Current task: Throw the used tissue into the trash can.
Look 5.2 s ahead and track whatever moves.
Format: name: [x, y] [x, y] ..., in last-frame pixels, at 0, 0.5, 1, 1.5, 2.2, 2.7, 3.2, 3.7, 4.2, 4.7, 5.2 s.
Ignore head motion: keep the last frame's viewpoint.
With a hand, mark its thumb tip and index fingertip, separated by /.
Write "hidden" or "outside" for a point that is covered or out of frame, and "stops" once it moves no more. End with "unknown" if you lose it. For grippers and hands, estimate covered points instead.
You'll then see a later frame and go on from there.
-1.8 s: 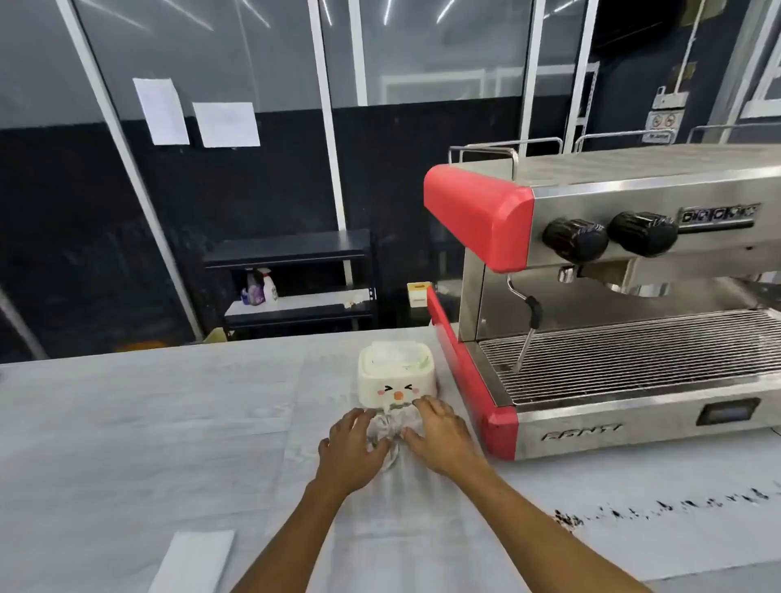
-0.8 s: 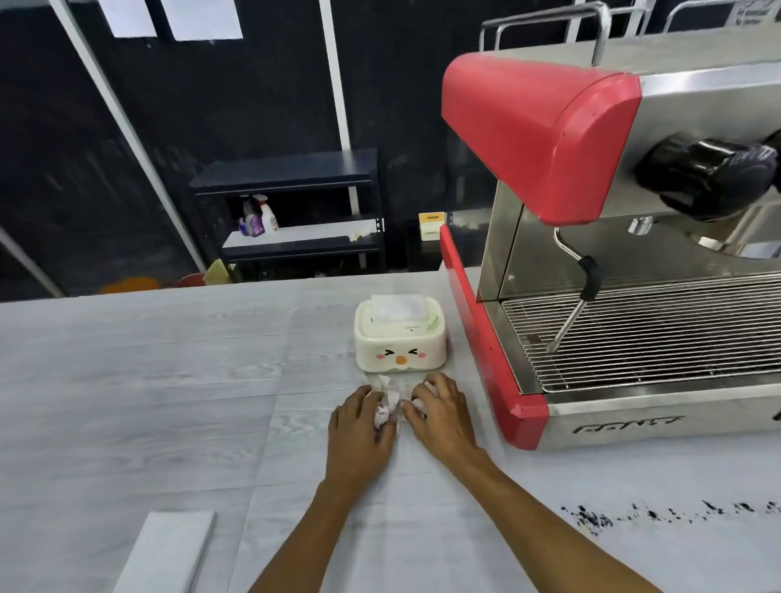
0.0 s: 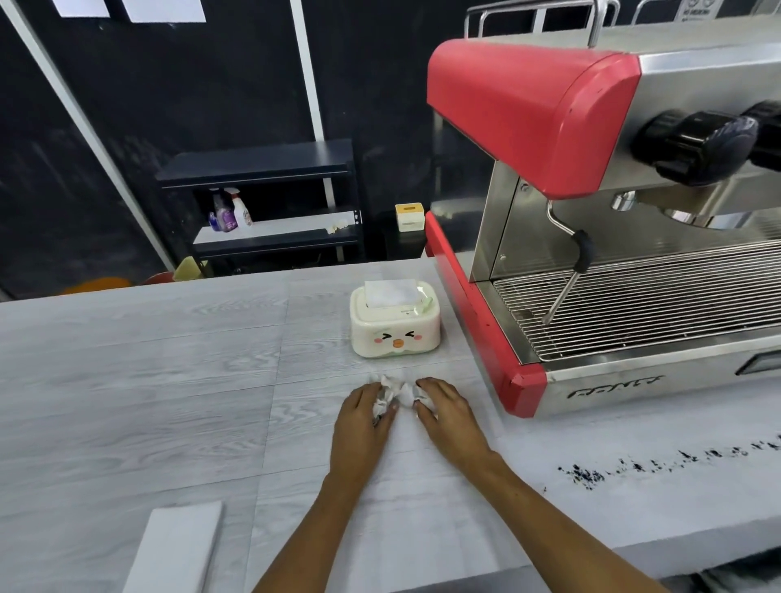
crumpled white tissue: [399, 395] [428, 430] [563, 460] outside outside outside outside outside outside outside outside
left hand: [394, 404]/[386, 386] [419, 442]/[406, 409] [559, 478]/[545, 422] outside outside outside outside outside outside outside outside
right hand: [420, 405]/[419, 383] [444, 442]/[445, 413] [585, 478]/[591, 451] outside outside outside outside outside outside outside outside

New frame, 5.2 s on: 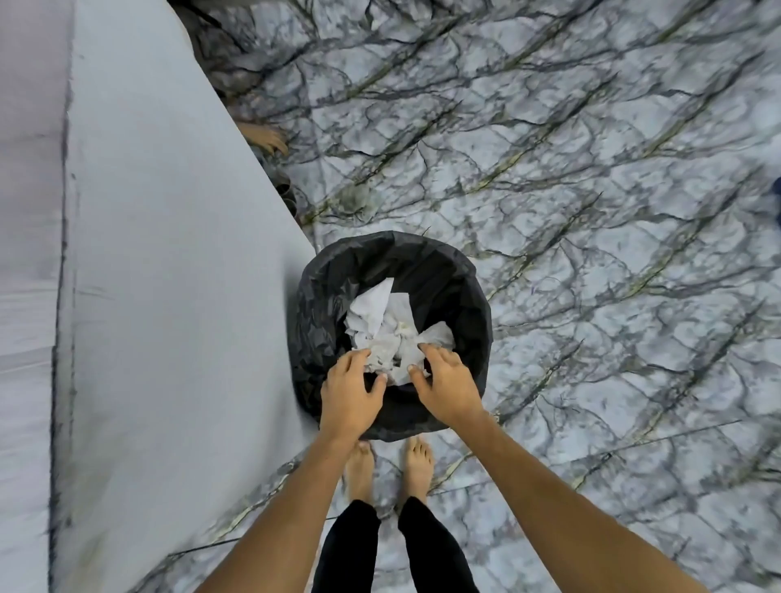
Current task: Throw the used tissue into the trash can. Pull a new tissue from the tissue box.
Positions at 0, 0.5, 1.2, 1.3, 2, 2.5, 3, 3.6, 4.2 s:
left hand: [384, 375]/[368, 352] [388, 381]/[368, 338] [86, 440]/[39, 341] outside outside outside outside outside outside
right hand: [412, 368]/[423, 349] [419, 385]/[437, 334] [170, 418]/[214, 285] [26, 497]/[96, 322] outside outside unknown

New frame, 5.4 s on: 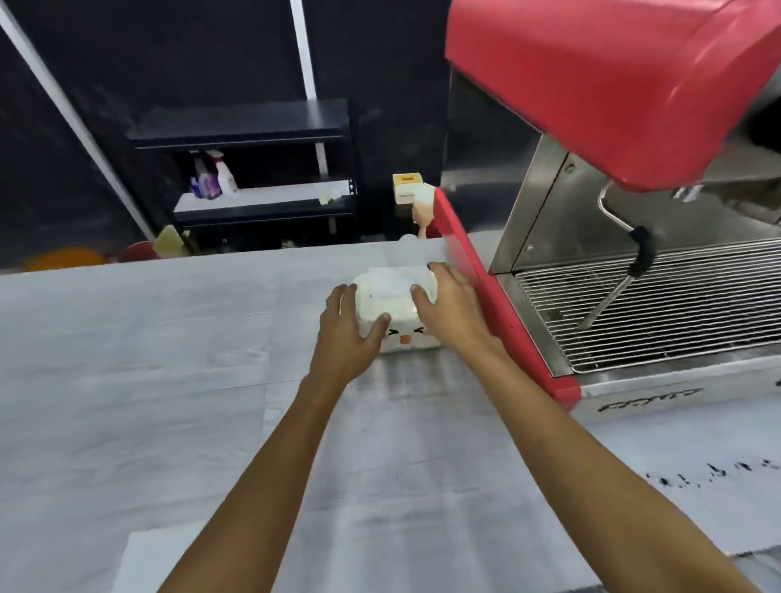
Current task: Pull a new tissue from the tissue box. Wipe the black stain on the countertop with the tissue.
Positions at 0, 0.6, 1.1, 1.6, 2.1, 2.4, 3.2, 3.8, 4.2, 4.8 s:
flat folded white tissue: [394, 282] [397, 282] [401, 275] [444, 408] [549, 512] [565, 522] [562, 486] [575, 486] [589, 496] [613, 489]
left hand: [387, 315]/[357, 288] [385, 319]/[355, 287] [386, 325]/[354, 287] [400, 422]/[386, 382] [493, 500]/[473, 462] [516, 507]/[498, 473] [505, 502]/[491, 470] [510, 503]/[491, 463] [537, 509]/[517, 469] [540, 508]/[521, 467]
right hand: [417, 287]/[431, 268] [406, 278]/[409, 269] [422, 272]/[423, 272] [468, 407]/[471, 402] [572, 504]/[583, 509] [602, 525]/[619, 509] [561, 523]/[553, 479] [575, 517]/[565, 477] [587, 530]/[579, 486] [612, 520]/[602, 480]

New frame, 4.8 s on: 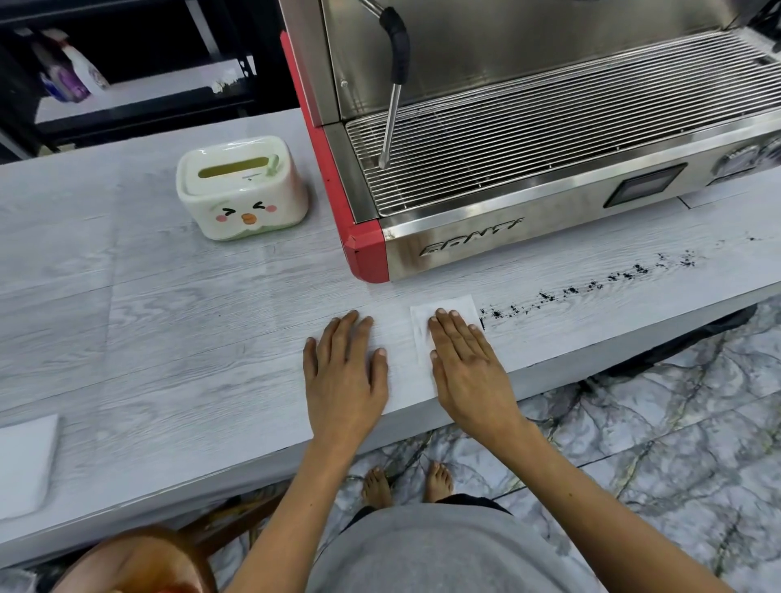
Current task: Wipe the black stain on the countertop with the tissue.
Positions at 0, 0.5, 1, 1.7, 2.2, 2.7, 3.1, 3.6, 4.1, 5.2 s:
flat folded white tissue: [445, 326] [447, 323] [459, 322] [477, 326] [485, 321] [506, 316] [501, 311] [517, 309] [527, 303] [559, 294]
left hand: [375, 352]/[363, 322] [386, 348]/[370, 317] [387, 348]/[370, 316] [412, 347]/[392, 316] [413, 348]/[392, 317] [413, 351]/[394, 318] [444, 341]/[423, 309] [462, 333]/[440, 301] [468, 332]/[445, 300] [474, 330]/[442, 295]
right hand: [440, 351]/[440, 321] [439, 343]/[442, 312] [450, 345]/[453, 313] [471, 351]/[470, 321] [478, 346]/[477, 314] [497, 336]/[495, 305] [491, 332]/[491, 304] [507, 333]/[507, 303] [520, 325]/[519, 295] [552, 314]/[549, 287]

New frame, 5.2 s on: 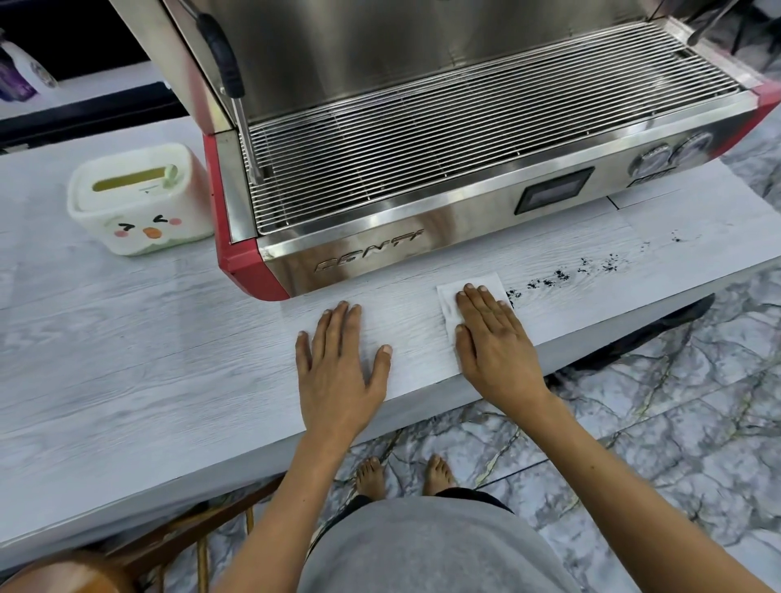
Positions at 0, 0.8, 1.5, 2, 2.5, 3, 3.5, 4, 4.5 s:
flat folded white tissue: [473, 304] [472, 297] [490, 297] [497, 298] [477, 299] [427, 333] [469, 311] [499, 296] [509, 284]
left hand: [381, 346]/[352, 309] [430, 351]/[384, 299] [434, 351]/[387, 299] [432, 349]/[386, 298] [422, 348]/[383, 300] [398, 348]/[365, 307] [411, 347]/[378, 303] [458, 331]/[423, 287] [475, 323]/[439, 283]
right hand: [464, 326]/[466, 296] [461, 317]/[463, 290] [480, 318]/[480, 289] [489, 319]/[486, 291] [486, 319]/[475, 296] [425, 361]/[422, 330] [466, 333]/[462, 305] [496, 316]/[490, 291] [506, 304]/[502, 279]

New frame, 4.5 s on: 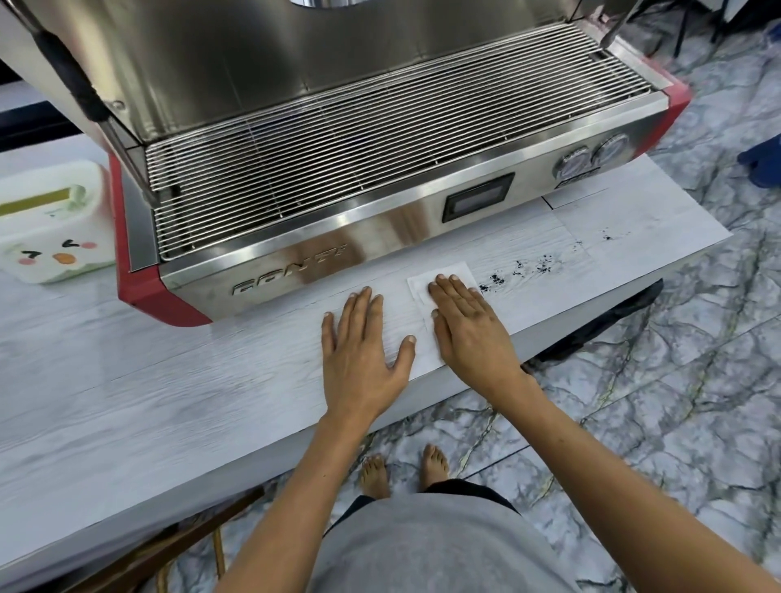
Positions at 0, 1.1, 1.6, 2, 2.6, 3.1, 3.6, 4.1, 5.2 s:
flat folded white tissue: [444, 292] [466, 294] [491, 281] [495, 275] [451, 279] [479, 280] [444, 307] [477, 295] [488, 287]
left hand: [409, 335]/[375, 295] [409, 335]/[375, 296] [408, 335]/[375, 295] [409, 334]/[376, 295] [406, 332]/[377, 295] [404, 332]/[376, 294] [402, 333]/[375, 296] [406, 332]/[377, 296] [433, 313]/[405, 285]
right hand: [441, 313]/[438, 286] [461, 317]/[459, 290] [488, 299]/[482, 276] [500, 287]/[489, 271] [444, 298]/[443, 276] [487, 291]/[474, 278] [439, 326]/[437, 301] [482, 314]/[469, 291] [489, 310]/[478, 286]

